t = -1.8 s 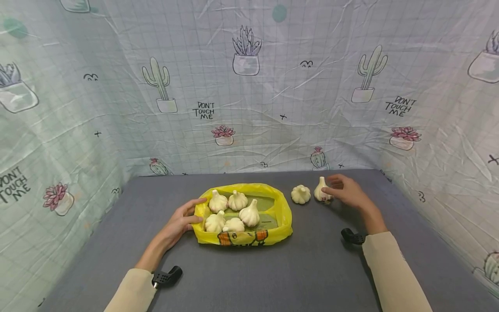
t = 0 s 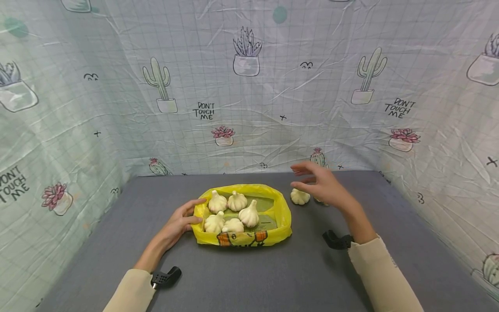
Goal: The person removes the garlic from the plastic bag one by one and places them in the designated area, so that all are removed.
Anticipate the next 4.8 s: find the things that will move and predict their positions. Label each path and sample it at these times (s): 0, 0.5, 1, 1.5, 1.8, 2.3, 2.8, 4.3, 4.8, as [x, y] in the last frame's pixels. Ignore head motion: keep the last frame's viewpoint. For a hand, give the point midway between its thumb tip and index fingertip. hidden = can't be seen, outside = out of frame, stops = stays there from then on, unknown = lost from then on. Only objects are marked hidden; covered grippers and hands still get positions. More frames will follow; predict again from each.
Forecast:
white garlic bulb: [249, 216] [249, 216] [249, 216] [249, 216] [249, 216] [249, 216] [248, 216] [246, 213] [245, 203]
right hand: [290, 177] [274, 185] [263, 193] [252, 197] [249, 199] [247, 207] [246, 214] [240, 211] [242, 199]

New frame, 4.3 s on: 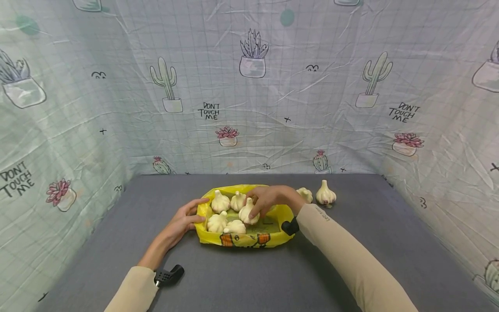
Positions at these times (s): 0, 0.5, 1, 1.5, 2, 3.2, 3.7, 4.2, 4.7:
white garlic bulb: [249, 213] [249, 204] [252, 200] [259, 201] [268, 201] [286, 201] [294, 198] [304, 192] [316, 186]
right hand: [244, 212] [245, 200] [248, 198] [255, 200] [265, 201] [284, 201] [292, 198] [302, 191] [314, 185]

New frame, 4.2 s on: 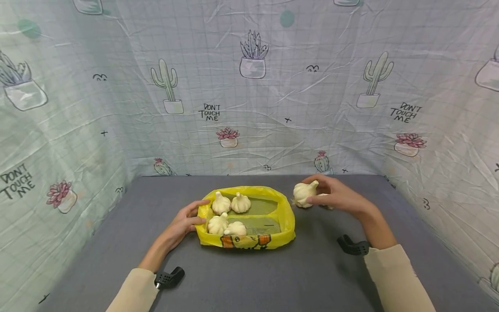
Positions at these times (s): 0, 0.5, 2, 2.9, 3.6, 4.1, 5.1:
white garlic bulb: [305, 193] [317, 187] [341, 181] [351, 183] [357, 189] [355, 195] [352, 196]
right hand: [303, 192] [315, 186] [341, 178] [348, 181] [353, 185] [357, 191] [353, 192]

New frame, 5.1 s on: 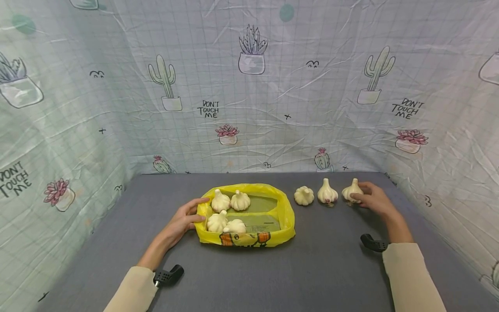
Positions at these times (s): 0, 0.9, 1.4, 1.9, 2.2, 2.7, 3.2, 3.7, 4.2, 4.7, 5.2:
right hand: [353, 189] [355, 190] [355, 190] [354, 190] [354, 190] [355, 189] [357, 181] [353, 173] [341, 168] [330, 168] [313, 172]

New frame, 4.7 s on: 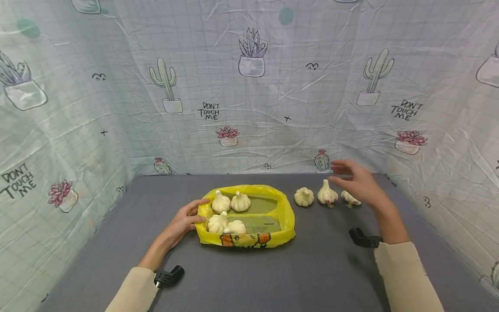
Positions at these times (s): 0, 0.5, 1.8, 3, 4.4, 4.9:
right hand: [329, 170] [313, 173] [254, 178] [237, 199] [232, 212] [232, 205]

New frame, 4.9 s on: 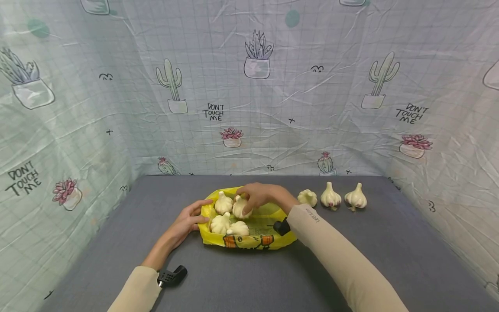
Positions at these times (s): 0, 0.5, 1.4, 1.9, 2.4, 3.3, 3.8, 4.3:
white garlic bulb: [242, 208] [242, 203] [253, 198] [262, 199] [273, 198] [286, 200] [292, 198] [303, 193]
right hand: [235, 206] [237, 204] [248, 199] [257, 200] [269, 198] [284, 201] [289, 199] [302, 194]

